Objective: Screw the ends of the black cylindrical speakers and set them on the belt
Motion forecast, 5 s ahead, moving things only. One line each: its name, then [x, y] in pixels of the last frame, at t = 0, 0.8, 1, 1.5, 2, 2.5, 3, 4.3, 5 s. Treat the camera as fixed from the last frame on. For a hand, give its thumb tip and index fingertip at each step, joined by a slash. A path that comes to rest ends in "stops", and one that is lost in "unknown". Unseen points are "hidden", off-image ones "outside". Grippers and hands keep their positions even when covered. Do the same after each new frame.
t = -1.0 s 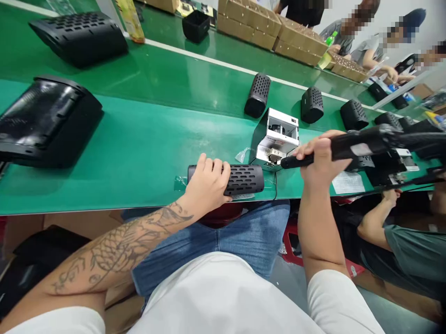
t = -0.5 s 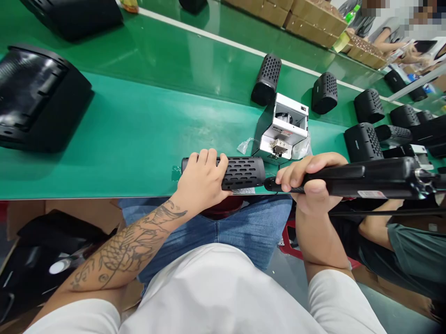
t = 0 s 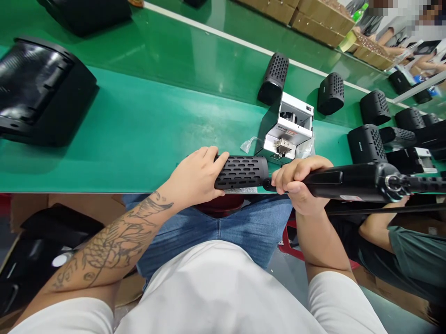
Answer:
black electric screwdriver: [338, 183] [361, 118] [337, 127] [331, 180] [304, 166] [296, 174] [354, 139] [234, 169] [224, 168]
left hand: [219, 189]/[227, 157] [220, 187]/[224, 156] [222, 186]/[223, 155] [224, 186]/[222, 154] [223, 186]/[222, 154] [225, 184]/[222, 154] [225, 187]/[224, 155] [216, 191]/[201, 153] [212, 195]/[201, 156]
right hand: [284, 184]/[297, 184] [334, 108]/[337, 119] [311, 111]/[318, 121] [269, 188]/[280, 178] [239, 175]/[258, 174] [230, 187]/[250, 183] [320, 122]/[323, 126] [157, 205]/[199, 176] [151, 214]/[201, 176]

